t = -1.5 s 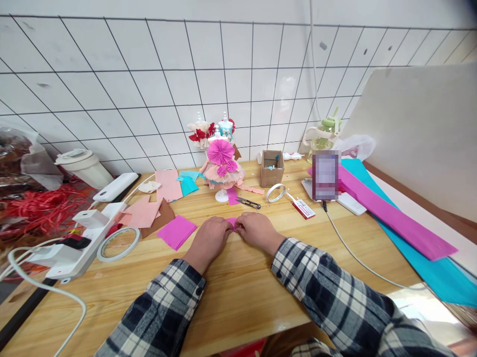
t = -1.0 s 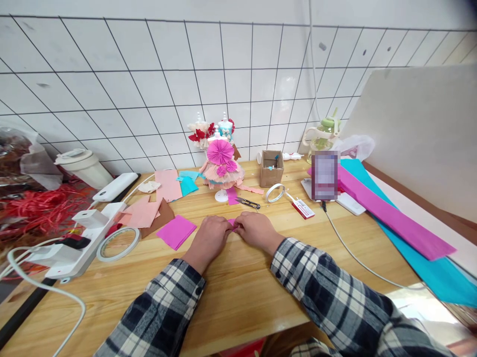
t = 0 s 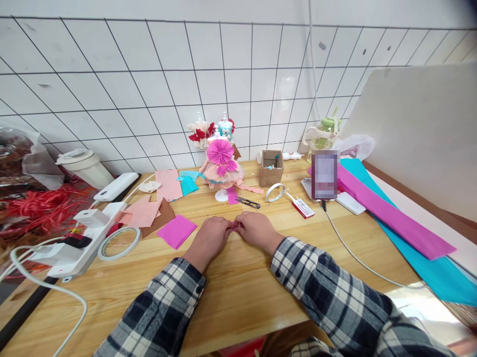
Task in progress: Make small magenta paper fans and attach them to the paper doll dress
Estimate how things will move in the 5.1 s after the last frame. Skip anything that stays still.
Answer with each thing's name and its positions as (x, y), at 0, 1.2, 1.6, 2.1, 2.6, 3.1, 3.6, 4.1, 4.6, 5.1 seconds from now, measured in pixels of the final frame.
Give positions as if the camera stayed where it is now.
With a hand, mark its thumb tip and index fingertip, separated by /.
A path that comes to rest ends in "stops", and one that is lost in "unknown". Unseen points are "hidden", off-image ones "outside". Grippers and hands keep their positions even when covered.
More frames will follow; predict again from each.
small pleated magenta paper: (234, 225) (235, 226) (233, 227) (231, 228) (232, 228) (223, 224) (223, 225) (227, 226) (229, 228) (238, 232)
left hand: (233, 228)/(234, 231) (232, 228)/(234, 231) (232, 229)/(233, 231) (233, 230)/(234, 221) (230, 228)/(232, 231) (221, 226)/(223, 227) (221, 226)/(222, 226) (225, 228)/(226, 228) (225, 229)/(227, 230) (234, 234)/(237, 234)
right hand: (235, 228)/(236, 227) (237, 228)/(236, 226) (237, 227)/(238, 229) (236, 227)/(237, 227) (236, 228)/(237, 229) (249, 207)/(249, 200) (270, 198)/(268, 199) (257, 209)/(257, 207) (260, 208)/(260, 210) (254, 213)/(253, 213)

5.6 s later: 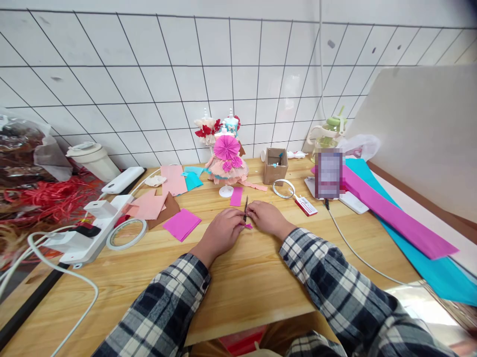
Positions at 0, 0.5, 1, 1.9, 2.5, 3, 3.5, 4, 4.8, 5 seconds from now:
small pleated magenta paper: (247, 226) (244, 228) (235, 212) (237, 213) (234, 211) (235, 212) (243, 223) (244, 235) (235, 210) (238, 214)
left hand: (243, 226)/(248, 228) (240, 226)/(244, 226) (232, 215)/(232, 216) (236, 217)/(236, 218) (233, 215)/(234, 215) (230, 214)/(233, 214) (237, 223)/(241, 224) (240, 233)/(244, 237) (234, 213)/(234, 215) (235, 216)/(236, 216)
right hand: (249, 213)/(248, 214) (248, 212)/(247, 214) (235, 216)/(233, 219) (234, 215)/(238, 218) (236, 217)/(237, 219) (242, 218)/(236, 212) (243, 221)/(240, 217) (242, 227)/(237, 222) (237, 216)/(239, 212) (237, 217)/(243, 209)

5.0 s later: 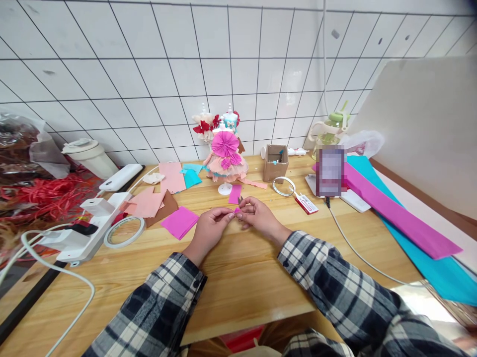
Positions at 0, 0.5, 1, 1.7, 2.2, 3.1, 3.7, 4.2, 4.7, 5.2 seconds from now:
small pleated magenta paper: (236, 212) (241, 229) (232, 219) (236, 211) (237, 214) (235, 217) (228, 214) (224, 210) (227, 206) (227, 206)
small black thread snips: (241, 202) (241, 204) (241, 203) (242, 202) (241, 206) (243, 207) (251, 204) (249, 206) (235, 208) (231, 212)
flat magenta paper strip: (235, 194) (235, 194) (235, 194) (235, 194) (235, 194) (235, 194) (239, 206) (243, 194) stops
left hand: (234, 214)/(234, 214) (237, 227)/(239, 229) (234, 222)/(235, 224) (235, 216)/(237, 218) (236, 218)/(236, 225) (236, 219)/(238, 221) (228, 213)/(229, 220) (222, 209)/(225, 216) (226, 208)/(228, 215) (227, 210)/(231, 214)
right hand: (236, 216)/(242, 208) (239, 223)/(242, 216) (235, 220)/(235, 221) (234, 215)/(234, 208) (237, 218)/(234, 206) (240, 211)/(239, 206) (258, 212)/(256, 209) (249, 212)/(245, 207) (236, 212)/(238, 220) (234, 217)/(236, 224)

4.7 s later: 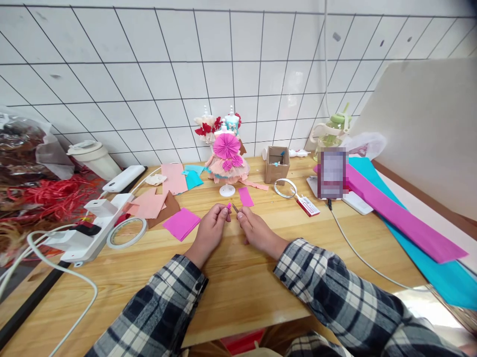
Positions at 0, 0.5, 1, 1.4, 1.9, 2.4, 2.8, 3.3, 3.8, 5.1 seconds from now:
small pleated magenta paper: (229, 207) (228, 208) (230, 210) (231, 211) (231, 213) (226, 214) (234, 216) (232, 210) stops
small black thread snips: (236, 209) (232, 214) (233, 214) (233, 215) (234, 216) (232, 212) (248, 209) (249, 207) (252, 207) (236, 214)
left hand: (227, 210)/(230, 217) (229, 212)/(232, 216) (230, 213)/(232, 218) (231, 214)/(234, 219) (232, 215)/(235, 218) (225, 209)/(230, 211) (234, 217)/(228, 212) (231, 214)/(229, 205) (235, 215)/(237, 213) (230, 211)/(232, 216)
right hand: (237, 214)/(240, 222) (236, 219)/(237, 226) (236, 218)/(238, 224) (235, 216)/(235, 223) (235, 216)/(235, 224) (236, 215)/(239, 224) (239, 212)/(238, 214) (238, 214)/(240, 217) (238, 215)/(237, 209) (238, 216)/(240, 226)

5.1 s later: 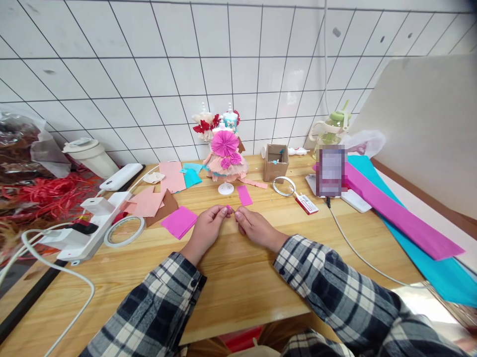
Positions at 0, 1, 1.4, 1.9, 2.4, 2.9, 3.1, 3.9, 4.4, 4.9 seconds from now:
small pleated magenta paper: (229, 209) (230, 212) (231, 212) (231, 211) (229, 210) (230, 212) (233, 213) (236, 218) (233, 213) (231, 219)
left hand: (228, 209)/(231, 214) (231, 213)/(235, 213) (232, 213)/(235, 215) (231, 212)/(235, 213) (228, 209)/(230, 208) (233, 214)/(229, 209) (235, 216)/(232, 210) (235, 217)/(233, 210) (236, 219)/(230, 210) (235, 222)/(230, 209)
right hand: (236, 214)/(238, 224) (233, 214)/(238, 224) (234, 214)/(237, 223) (233, 214)/(236, 222) (241, 206)/(240, 211) (241, 209)/(239, 207) (236, 214)/(235, 214) (239, 214)/(241, 216) (236, 213)/(235, 213) (237, 222)/(237, 224)

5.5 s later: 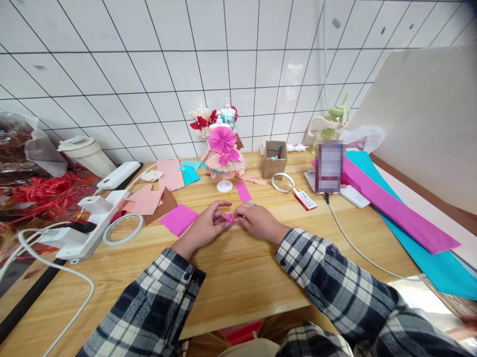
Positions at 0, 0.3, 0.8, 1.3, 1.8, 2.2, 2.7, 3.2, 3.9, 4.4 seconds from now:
small pleated magenta paper: (230, 218) (231, 209) (234, 219) (232, 226) (231, 219) (229, 218) (226, 212) stops
small black thread snips: hidden hidden hidden hidden hidden hidden (249, 206) (237, 205) (234, 211) (233, 212)
left hand: (234, 223)/(231, 206) (233, 214)/(233, 213) (232, 222)/(233, 224) (233, 228)/(234, 228) (233, 221)/(234, 218) (232, 220)/(233, 220) (226, 212)/(227, 213) (228, 210)/(228, 209) stops
right hand: (237, 218)/(234, 219) (235, 214)/(236, 215) (233, 225)/(231, 217) (233, 226)/(232, 224) (234, 220)/(233, 218) (234, 220)/(231, 219) (249, 210)/(255, 205) (238, 207)/(243, 207) (234, 212)/(236, 215) (234, 213)/(236, 215)

